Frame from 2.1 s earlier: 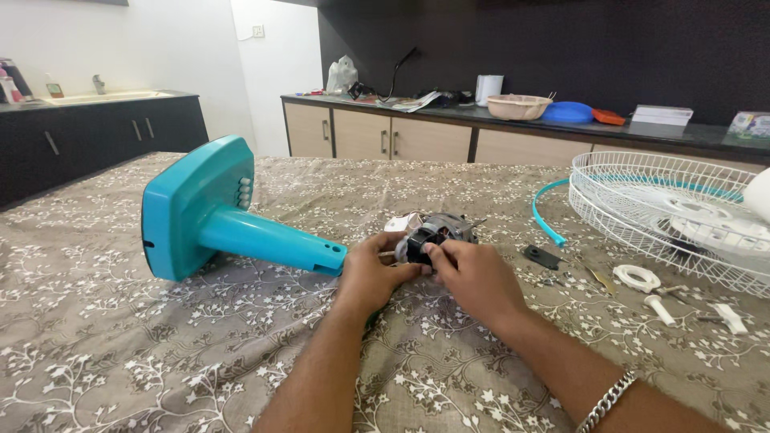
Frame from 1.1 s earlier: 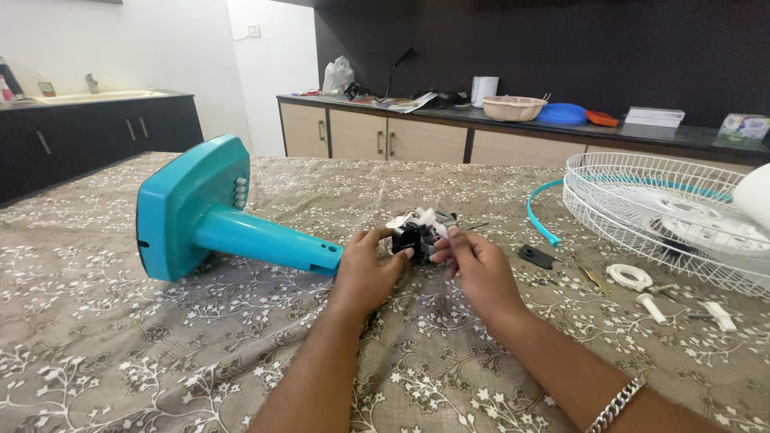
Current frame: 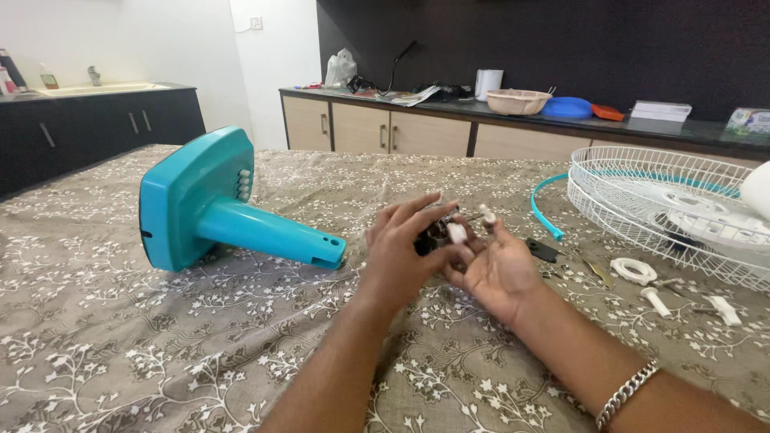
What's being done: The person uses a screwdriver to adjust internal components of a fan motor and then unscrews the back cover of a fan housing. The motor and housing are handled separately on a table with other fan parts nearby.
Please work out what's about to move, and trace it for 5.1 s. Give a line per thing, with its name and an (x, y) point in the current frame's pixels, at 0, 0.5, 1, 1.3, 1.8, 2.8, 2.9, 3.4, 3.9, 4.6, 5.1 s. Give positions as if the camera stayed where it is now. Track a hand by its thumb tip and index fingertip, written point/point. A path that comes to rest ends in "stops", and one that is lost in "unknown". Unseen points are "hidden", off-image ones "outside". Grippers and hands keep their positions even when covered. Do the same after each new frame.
green-handled screwdriver: (380, 307) (380, 307) (388, 299) (388, 298) (400, 272) (494, 227) (501, 227) (480, 234) (480, 233) (472, 238) (479, 232)
small white plastic shaft: (487, 215) (530, 222) (573, 260) stops
small round white plastic gear: (457, 233) hidden hidden hidden hidden (627, 288) stops
left hand: (462, 252)/(451, 203) (425, 243)/(396, 259) (413, 298)/(389, 283) (403, 296)/(393, 271) (399, 253)/(394, 221) (432, 265)/(411, 226) (431, 263)/(408, 222) (422, 282)/(401, 220) (434, 279)/(423, 245) (416, 280)/(416, 228) (433, 286)/(424, 228)
right hand: (500, 224)/(465, 228) (546, 203)/(541, 219) (581, 232)/(605, 243) (571, 230)/(592, 240) (502, 224)/(509, 228) (455, 251)/(486, 247) (462, 250)/(490, 243) (439, 270)/(468, 248) (441, 270)/(466, 250) (441, 278)/(461, 253) (445, 273)/(466, 253)

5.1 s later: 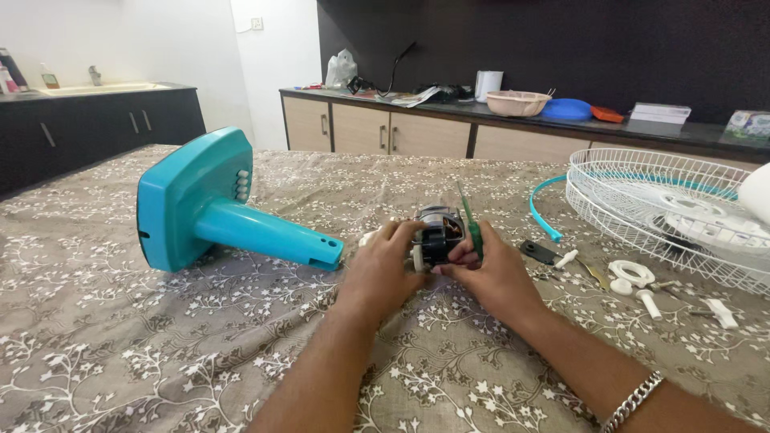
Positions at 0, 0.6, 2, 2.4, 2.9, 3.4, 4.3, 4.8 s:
grey fan motor with black gearbox and white bracket: (437, 235) (452, 217) (463, 224) (477, 221) (454, 225) (427, 236) (415, 221) (421, 222)
green-handled screwdriver: (473, 229) (497, 213) (514, 212) (540, 213) (511, 211) (458, 230) (493, 218) (496, 219)
left hand: (428, 283)/(419, 225) (428, 226)/(434, 191) (429, 232)/(402, 216) (424, 236)/(403, 218) (411, 217)/(372, 211) (370, 208)/(394, 219) (350, 222)/(355, 206) (355, 221)/(364, 204)
right hand: (440, 270)/(461, 249) (453, 240)/(482, 223) (464, 252)/(509, 229) (482, 236)/(528, 230) (463, 249)/(501, 224) (438, 269)/(458, 230) (473, 227)/(476, 233) (463, 235)/(475, 219)

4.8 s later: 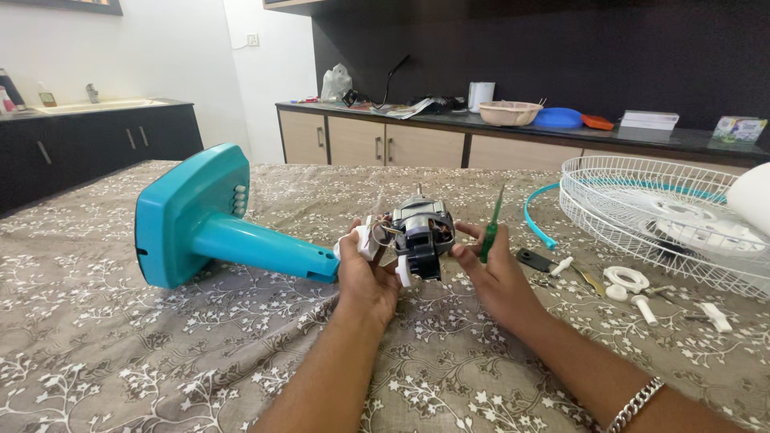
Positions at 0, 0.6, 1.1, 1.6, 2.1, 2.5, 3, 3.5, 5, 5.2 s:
grey fan motor with black gearbox and white bracket: (417, 235) (400, 250) (383, 250) (405, 249) (404, 248) (408, 248) (418, 236) (420, 237) (457, 232) (453, 232)
green-handled screwdriver: (491, 231) (481, 227) (479, 226) (468, 244) (465, 246) (465, 248) (481, 238) (473, 245) (531, 226) (528, 225)
left hand: (353, 234)/(361, 217) (350, 234)/(393, 220) (342, 239)/(375, 221) (336, 233)/(366, 213) (341, 241)/(379, 221) (342, 238)/(383, 224) (358, 232)/(365, 218) (359, 235)/(363, 221) (402, 215)/(390, 202) (400, 216)/(388, 204)
right hand: (459, 246)/(470, 230) (468, 238)/(465, 246) (472, 236)/(468, 250) (447, 262)/(456, 249) (409, 315)/(448, 224) (414, 316)/(450, 234) (426, 282)/(465, 230) (435, 278)/(466, 230) (471, 238)/(503, 218) (471, 234)/(502, 216)

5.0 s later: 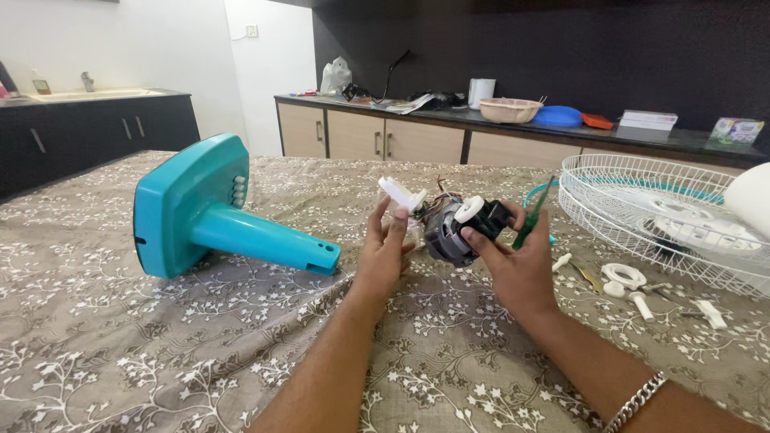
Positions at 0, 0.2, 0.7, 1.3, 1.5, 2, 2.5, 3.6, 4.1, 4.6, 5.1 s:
grey fan motor with black gearbox and white bracket: (457, 226) (452, 227) (465, 233) (486, 216) (485, 216) (501, 197) (491, 184) (433, 221) (432, 227) (445, 220) (458, 231)
teal fan base with black bottom cover: (205, 215) (205, 215) (205, 215) (205, 215) (205, 215) (205, 215) (205, 215) (205, 215) (201, 217) (259, 181) (309, 158)
green-handled screwdriver: (531, 221) (528, 221) (529, 232) (521, 249) (519, 251) (549, 231) (572, 191) (439, 235) (439, 228) (486, 215) (489, 237)
left hand: (402, 209)/(389, 196) (400, 210)/(387, 198) (396, 221)/(379, 208) (399, 219)/(412, 215) (405, 223)/(412, 213) (391, 222)/(383, 214) (396, 224)/(384, 214) (317, 209)/(287, 208) (294, 227)/(241, 258) (339, 210)/(332, 206) (389, 223)/(358, 204)
right hand: (471, 233)/(503, 213) (471, 229)/(502, 211) (503, 220)/(495, 221) (531, 214)/(503, 222) (530, 215)/(501, 222) (543, 196)/(524, 204) (526, 180)/(543, 187) (450, 253)/(451, 227) (440, 263)/(445, 219) (453, 234)/(467, 229) (462, 238)/(460, 244)

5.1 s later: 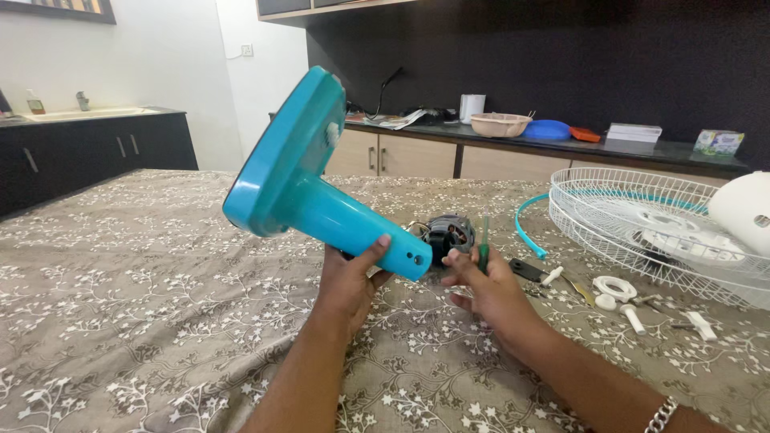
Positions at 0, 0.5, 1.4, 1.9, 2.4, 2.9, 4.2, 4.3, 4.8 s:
grey fan motor with black gearbox and white bracket: (448, 238) (448, 238) (467, 229) (413, 221) (299, 235) (291, 243) stops
teal fan base with black bottom cover: (303, 177) (450, 153) (661, 185) (586, 194) (485, 223) (447, 242) (420, 189) stops
green-handled screwdriver: (484, 251) hidden hidden (748, 158) (441, 131) (370, 172) (478, 250) stops
left hand: (384, 239)/(353, 221) (403, 226)/(407, 204) (484, 248)/(440, 218) (432, 239)/(402, 203) (326, 241)/(278, 215) (391, 276)/(382, 237) (415, 235)/(396, 226) stops
right hand: (457, 253)/(455, 259) (604, 121)/(506, 139) outside/(716, 189) (687, 152)/(668, 148) (452, 211)/(454, 154) (404, 230)/(381, 189) (466, 255)/(465, 246) (465, 255)/(468, 247) (462, 261)/(471, 244)

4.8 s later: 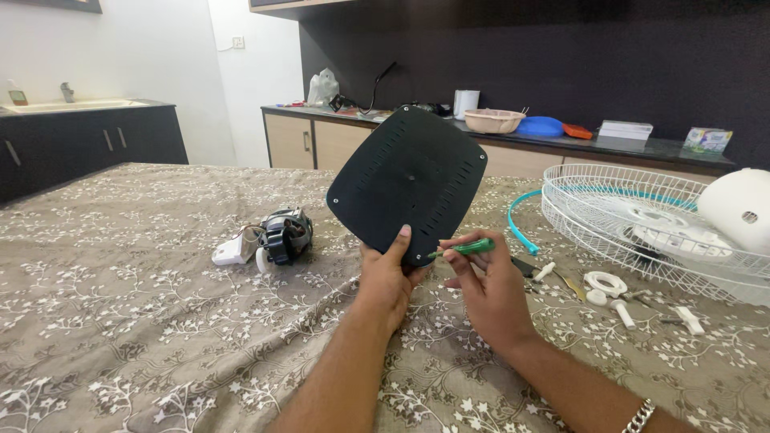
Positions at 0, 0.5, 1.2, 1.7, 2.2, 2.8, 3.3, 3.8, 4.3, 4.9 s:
teal fan base with black bottom cover: (408, 184) (417, 188) stops
green-handled screwdriver: (468, 248) (470, 244) (466, 246) (452, 256) (445, 259) stops
right hand: (451, 255)/(460, 238) (454, 248)/(463, 238) (451, 254)/(461, 243) (445, 267)/(448, 238) (442, 270)/(433, 241) (436, 277)/(429, 253) (440, 270)/(435, 248) (445, 273)/(438, 254) (434, 274)/(432, 251) (441, 272)/(437, 246)

